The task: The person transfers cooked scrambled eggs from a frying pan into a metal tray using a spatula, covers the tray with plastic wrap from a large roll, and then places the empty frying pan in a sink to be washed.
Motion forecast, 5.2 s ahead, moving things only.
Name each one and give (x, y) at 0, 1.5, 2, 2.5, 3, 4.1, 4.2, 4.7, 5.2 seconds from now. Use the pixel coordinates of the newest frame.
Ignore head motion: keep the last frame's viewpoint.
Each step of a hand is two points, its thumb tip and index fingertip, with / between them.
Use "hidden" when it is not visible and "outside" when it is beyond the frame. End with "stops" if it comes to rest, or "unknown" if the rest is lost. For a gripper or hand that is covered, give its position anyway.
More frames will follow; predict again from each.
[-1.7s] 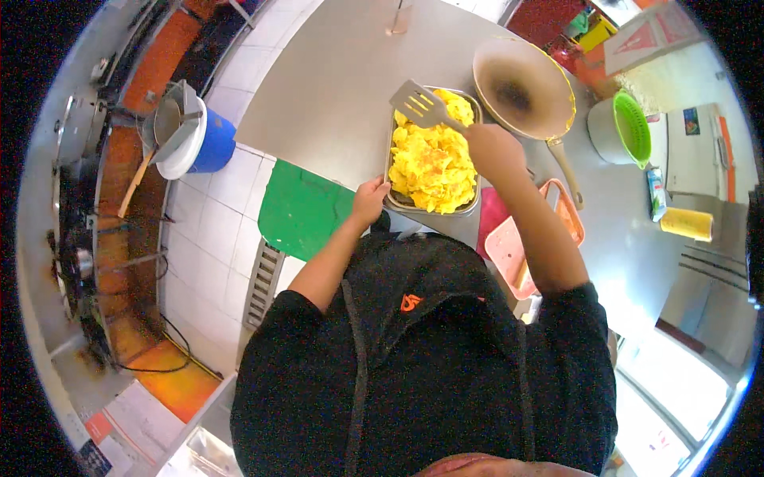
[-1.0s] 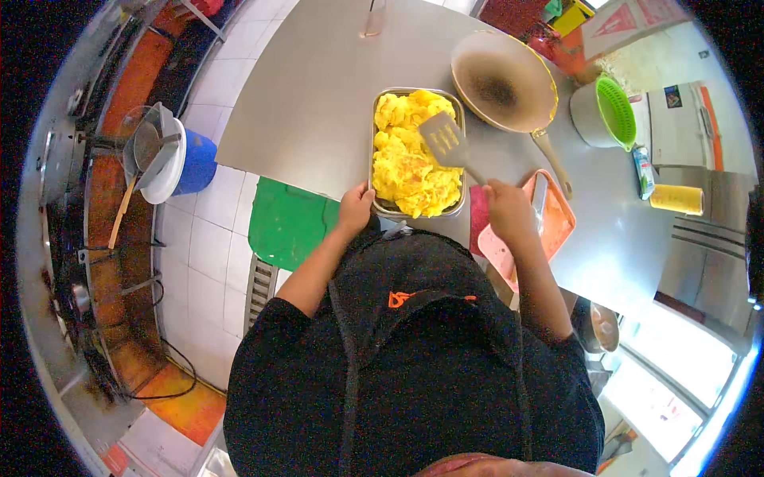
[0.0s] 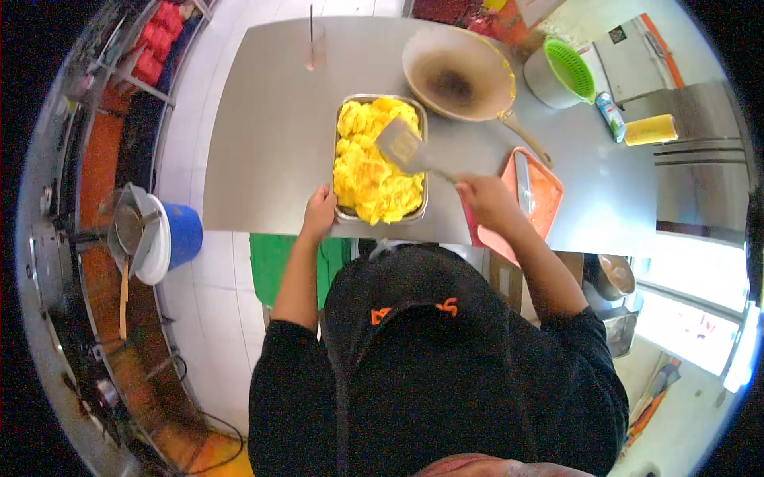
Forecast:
slotted spatula: (418, 159) (592, 184) (588, 177) (595, 177) stops
beige frying pan: (458, 75) (600, 184) (593, 176) stops
yellow roll of plastic wrap: (651, 130) (651, 130) (651, 130) (652, 131) (646, 131) (639, 232) (641, 250) (639, 274) (623, 235)
left hand: (335, 193)/(339, 196) (284, 255)/(289, 259) (287, 251)/(278, 258) (258, 232)/(247, 239) (278, 278)/(263, 281) (205, 180)/(199, 185) (265, 147)/(257, 143) (324, 157)/(340, 159) (314, 79)/(282, 71)
right hand: (460, 188)/(464, 188) (575, 268)/(575, 271) (580, 230)/(582, 234) (652, 125)/(662, 121) (657, 127)/(669, 125) (632, 269)/(642, 271) (634, 279)/(645, 283) (632, 305)/(645, 309) (642, 294)/(633, 279)

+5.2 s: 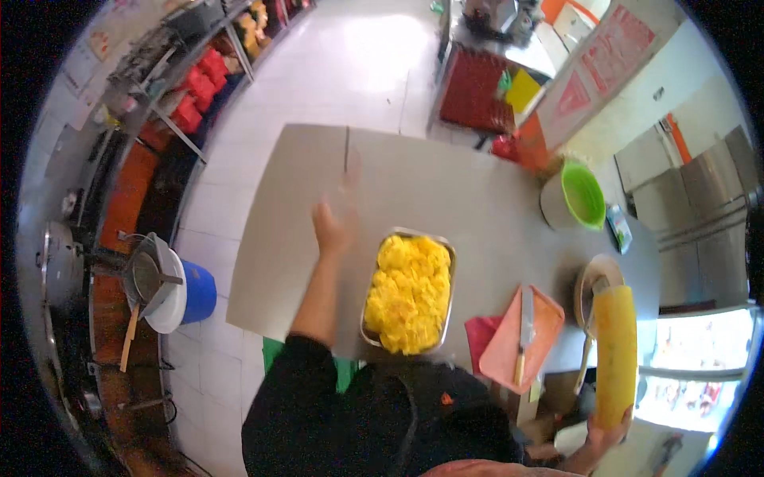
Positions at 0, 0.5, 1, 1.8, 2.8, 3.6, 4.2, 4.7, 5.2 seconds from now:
yellow roll of plastic wrap: (616, 355) (611, 410) (589, 444) (598, 376) (412, 270) (408, 201) (402, 201) (400, 199) (397, 196)
clear plastic cup with black straw: (347, 175) (350, 164) (510, 221) (524, 224) stops
left hand: (355, 210)/(325, 193) (369, 164)/(343, 135) (514, 231)/(521, 194) (354, 270)/(365, 278) (228, 273)/(272, 221) (355, 208)/(342, 196) (399, 198)/(399, 185) (403, 183)/(402, 179) (381, 171)/(375, 174)
right hand: (626, 407)/(620, 394) (613, 466)/(607, 455) outside (619, 435)/(613, 423) (492, 309)/(488, 279) (452, 211)/(464, 198) (442, 186)/(443, 184) (431, 191)/(433, 187) (430, 175)/(431, 178)

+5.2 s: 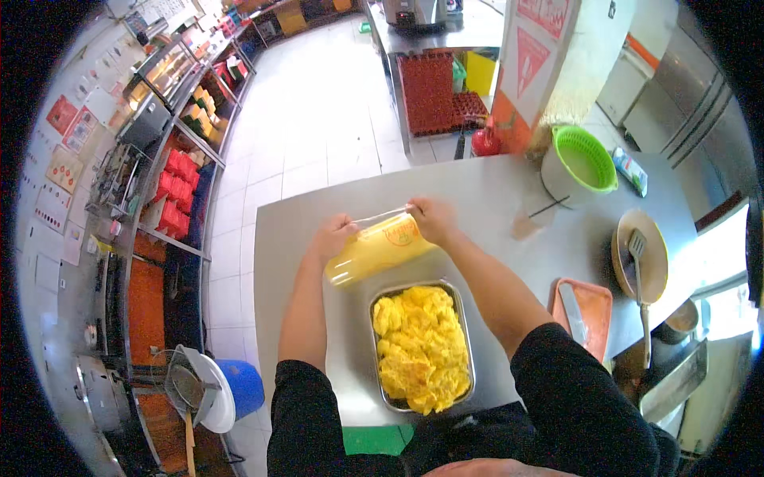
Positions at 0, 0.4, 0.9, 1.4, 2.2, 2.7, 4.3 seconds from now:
left hand: (356, 225)/(352, 230) (345, 221)/(340, 223) (358, 208)/(355, 211) (342, 245)/(342, 244) (368, 260)/(367, 260) (341, 235)/(341, 240) (311, 370)/(305, 372)
right hand: (408, 208)/(411, 210) (406, 195)/(408, 195) (408, 187)/(411, 187) (399, 193)/(401, 193) (408, 180)/(412, 180) (406, 180)/(411, 180) (540, 321)/(532, 335)

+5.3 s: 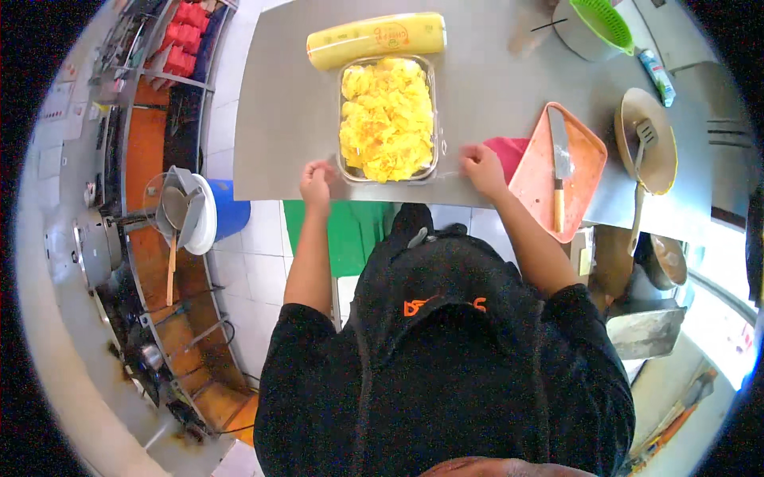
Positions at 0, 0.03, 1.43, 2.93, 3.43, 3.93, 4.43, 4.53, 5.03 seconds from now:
metal tray of scrambled eggs: (387, 119) (387, 119) (392, 124) (335, 43) (325, 26) (331, 41) (339, 62) stops
yellow roll of plastic wrap: (376, 39) (376, 39) (376, 39) (376, 39) (357, 87) (356, 130) (359, 148) (356, 147) (384, 211)
left hand: (326, 169)/(329, 164) (321, 163)/(325, 158) (345, 137)/(356, 139) (301, 50)/(282, 60) (335, 60)/(325, 21) (335, 88)/(336, 49) (321, 122)/(284, 98) (306, 144)/(296, 150) (289, 239)/(302, 224)
right hand: (455, 165)/(454, 158) (458, 158)/(458, 154) (438, 137)/(437, 140) (369, 15)/(372, 25) (405, 55)/(402, 75) (400, 102)/(396, 114) (406, 131)/(404, 131) (407, 124)/(405, 129) (476, 228)/(461, 180)

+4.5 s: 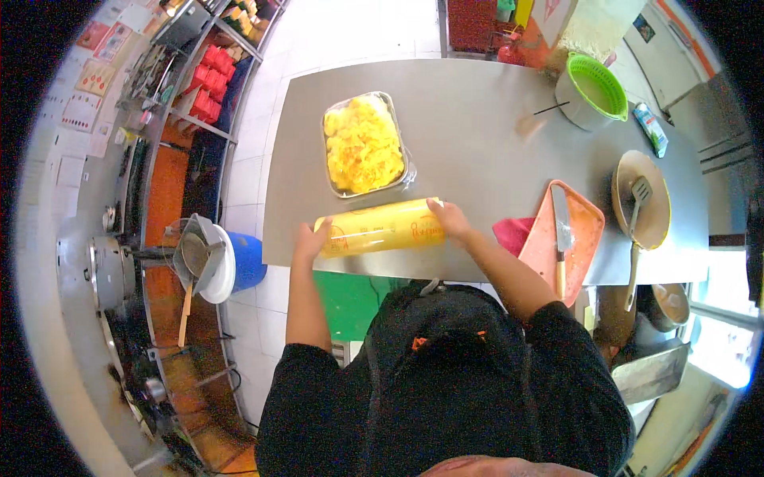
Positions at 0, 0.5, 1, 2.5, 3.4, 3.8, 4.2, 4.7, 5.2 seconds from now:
metal tray of scrambled eggs: (364, 144) (364, 144) (364, 144) (387, 211) (295, 137) (304, 140) (343, 171) (359, 184) (352, 194)
yellow roll of plastic wrap: (380, 228) (410, 292) (386, 283) hidden (347, 170) (354, 192) (384, 237) (415, 256) (481, 278)
left hand: (335, 222)/(324, 225) (325, 312)/(335, 298) (285, 373)/(263, 301) (322, 216)/(341, 214) (319, 172)/(287, 145) (320, 183)/(289, 165) (362, 224)/(325, 202) (437, 227)/(426, 220) (371, 239)/(350, 215)
right hand: (426, 208)/(423, 211) (488, 308)/(475, 267) (529, 271)/(509, 217) (424, 182)/(416, 184) (371, 148)/(379, 136) (379, 169)/(378, 173) (417, 224)/(413, 215) (447, 234)/(452, 229) (523, 289)/(536, 267)

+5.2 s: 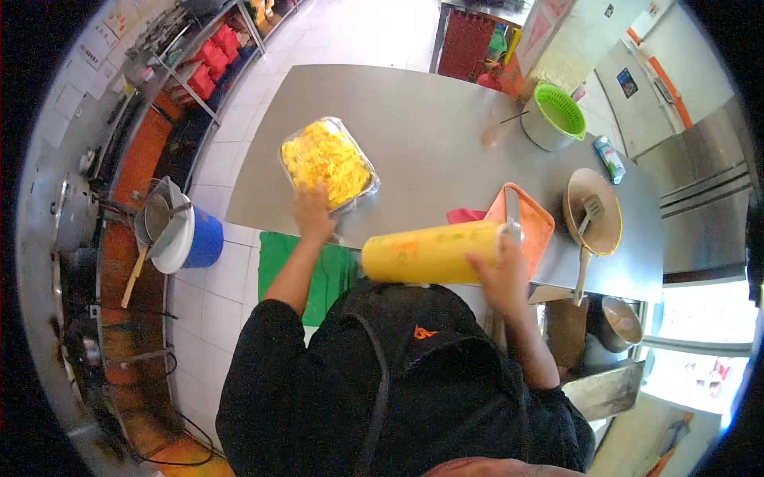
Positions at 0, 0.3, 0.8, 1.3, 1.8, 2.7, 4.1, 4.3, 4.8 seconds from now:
slotted spatula: (589, 217) (589, 217) (589, 217) (589, 217) (642, 220) outside outside outside outside
beige frying pan: (592, 212) (592, 212) (592, 212) (584, 210) (649, 223) outside outside outside outside
yellow roll of plastic wrap: (434, 254) (497, 188) (469, 139) (454, 143) (454, 143) hidden hidden hidden hidden
left hand: (334, 214)/(320, 185) (286, 206)/(280, 205) (305, 176)/(308, 173) (311, 118)/(301, 109) (380, 35)/(369, 11) (404, 376)/(409, 372) (579, 438)/(575, 437) (593, 470)/(594, 465) (572, 461)/(574, 455)
right hand: (475, 253)/(488, 236) (516, 188)/(534, 177) (445, 133)/(457, 114) (562, 275)/(558, 280) (608, 244)/(600, 257) outside outside outside outside

